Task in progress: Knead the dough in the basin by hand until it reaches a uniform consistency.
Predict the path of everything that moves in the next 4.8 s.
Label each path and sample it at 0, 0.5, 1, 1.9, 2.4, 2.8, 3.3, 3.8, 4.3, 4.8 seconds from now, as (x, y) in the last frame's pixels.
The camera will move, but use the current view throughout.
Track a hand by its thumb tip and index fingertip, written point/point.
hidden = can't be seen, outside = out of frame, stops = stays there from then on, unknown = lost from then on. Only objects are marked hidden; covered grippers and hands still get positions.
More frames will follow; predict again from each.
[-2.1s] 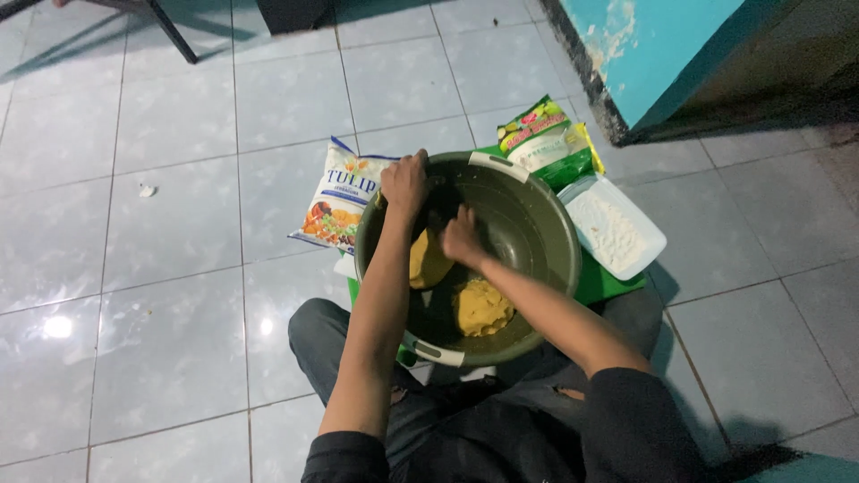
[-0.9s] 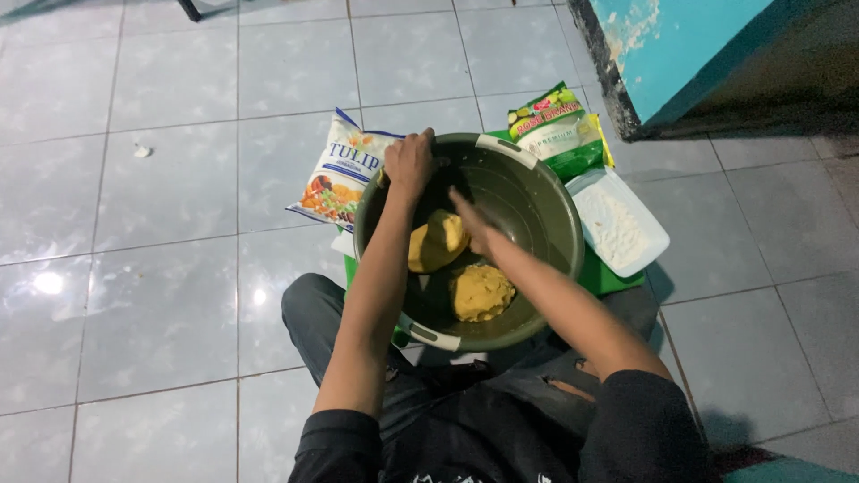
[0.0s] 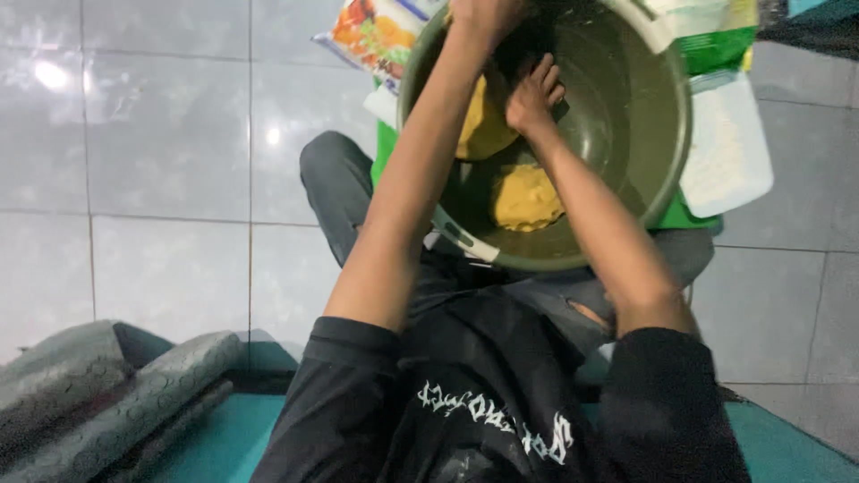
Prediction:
yellow dough lump: (486, 121) (488, 99) (489, 136) (472, 166) (450, 169) (437, 188) (449, 201) (434, 196) (458, 190) (487, 172)
dark green plastic basin: hidden hidden (509, 141) (501, 178) (489, 189) (481, 223) (479, 226) (477, 228) (486, 229) (486, 218)
right hand: (506, 92)/(539, 57) (483, 83)/(498, 45) (491, 118)/(507, 86) (461, 165)/(479, 137) (434, 160)/(446, 116) (420, 199)/(418, 155) (420, 197)/(426, 138) (418, 198)/(419, 157) (433, 179)/(449, 146) (457, 151)/(484, 120)

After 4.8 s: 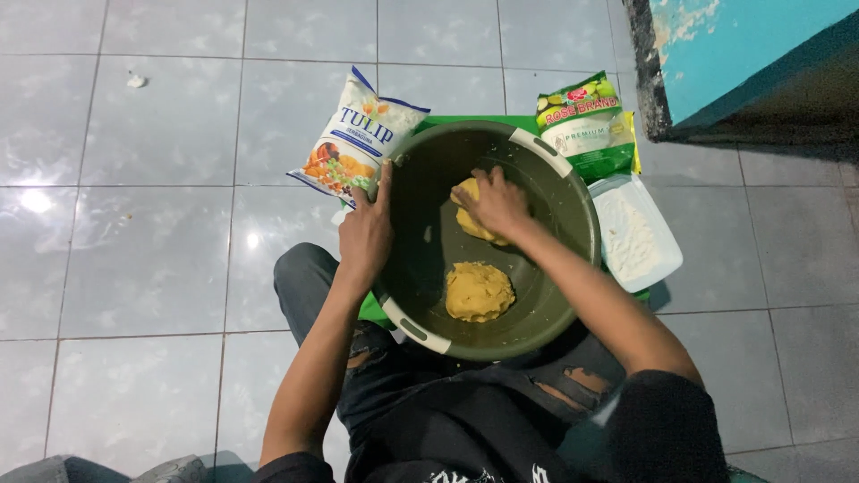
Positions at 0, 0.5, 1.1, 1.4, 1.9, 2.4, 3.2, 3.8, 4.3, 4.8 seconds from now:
yellow dough lump: (481, 211) (471, 225) (455, 217) (448, 219) (469, 226) (463, 229) stops
right hand: (456, 193)/(475, 172) (430, 230)/(429, 201) (447, 247)/(472, 207) (456, 234)/(451, 206) (446, 160)/(467, 185) (415, 205)/(429, 215) (445, 182)/(470, 204) (422, 212)/(427, 216) (447, 237)/(465, 243) (418, 220)/(434, 233)

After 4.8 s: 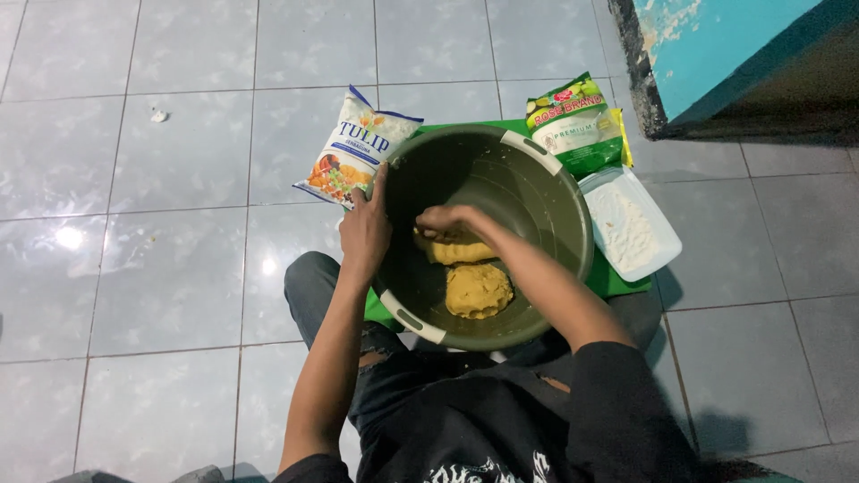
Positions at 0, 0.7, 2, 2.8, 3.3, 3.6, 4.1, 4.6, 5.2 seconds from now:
yellow dough lump: (455, 241) (457, 236) (464, 242) (464, 243) (469, 241) (472, 239) (474, 241) (464, 240) (471, 232)
dark green plastic basin: (479, 236) (478, 237) (482, 240) (483, 242) (487, 240) (494, 237) (497, 239) (496, 239) (499, 232)
left hand: (380, 226)/(381, 170) (381, 226)/(382, 169) (388, 229)/(387, 174) (385, 224)/(387, 172) (389, 222)/(392, 168) (394, 221)/(396, 166) stops
right hand: (413, 232)/(429, 243) (444, 230)/(459, 239) (446, 208)/(462, 215) (470, 248)/(480, 251) (498, 212)/(520, 217) (496, 224)/(498, 232) (499, 210)/(506, 215) (473, 201)/(486, 198) (491, 191)/(491, 188)

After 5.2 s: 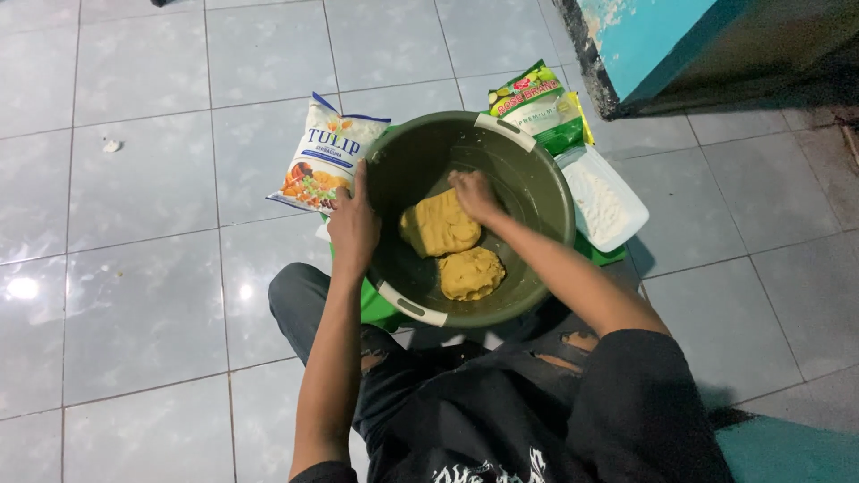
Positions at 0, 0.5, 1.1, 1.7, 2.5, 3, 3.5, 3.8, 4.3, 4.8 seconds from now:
yellow dough lump: (440, 224) (432, 223) (435, 216) (423, 226) (419, 219) (419, 222) (414, 219) stops
right hand: (454, 182)/(454, 179) (435, 199)/(448, 185) (446, 176)/(445, 173) (409, 209)/(416, 185) (400, 196)/(407, 179) (406, 208)/(396, 184) (389, 208)/(392, 184) (401, 221)/(389, 204) (393, 202)/(396, 176) (401, 223)/(387, 188)

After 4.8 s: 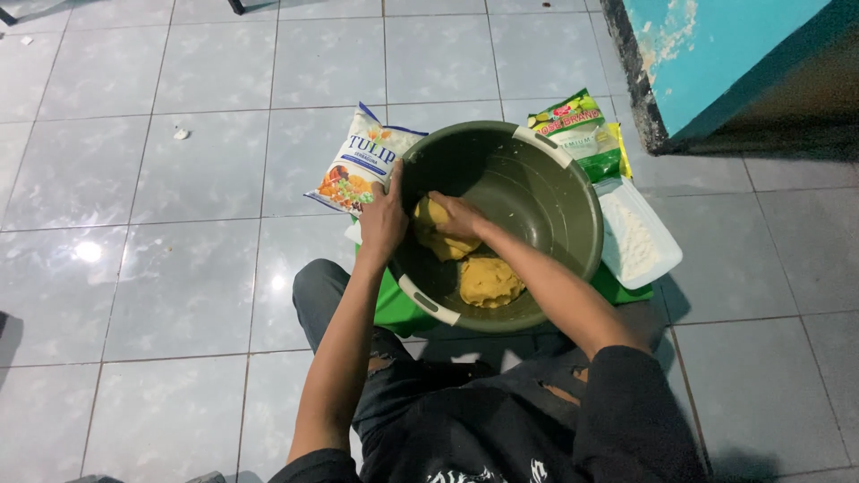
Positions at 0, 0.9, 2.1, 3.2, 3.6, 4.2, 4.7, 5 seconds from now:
yellow dough lump: (444, 228) (446, 225) (449, 246) (447, 251) (445, 242) (454, 233) (459, 234) (461, 246)
right hand: (437, 230)/(427, 194) (438, 236)/(435, 222) (442, 261)/(440, 238) (443, 277)/(446, 233) (447, 260)/(439, 223) (438, 226)/(451, 219) (432, 228)/(448, 204) (445, 257)/(445, 236)

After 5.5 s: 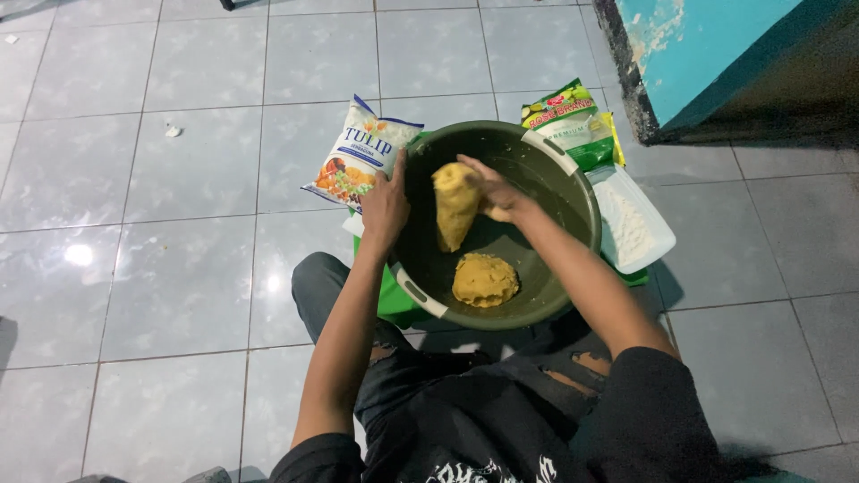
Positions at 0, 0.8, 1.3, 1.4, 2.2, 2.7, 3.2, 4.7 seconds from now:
yellow dough lump: (455, 204) (460, 223) (469, 216) (469, 215) (460, 229) stops
left hand: (400, 203)/(400, 153) (400, 203)/(402, 152) (402, 195)/(403, 149) (403, 195)/(403, 149) (400, 203)/(403, 152) (400, 188)/(400, 148) (401, 188)/(405, 140) (396, 181)/(401, 143)
right hand: (456, 174)/(457, 158) (449, 215)/(444, 189) (465, 157)/(469, 167) (461, 172)/(467, 185) (439, 203)/(443, 196) (437, 191)/(444, 192) (439, 240)/(444, 222) (435, 215)/(436, 206)

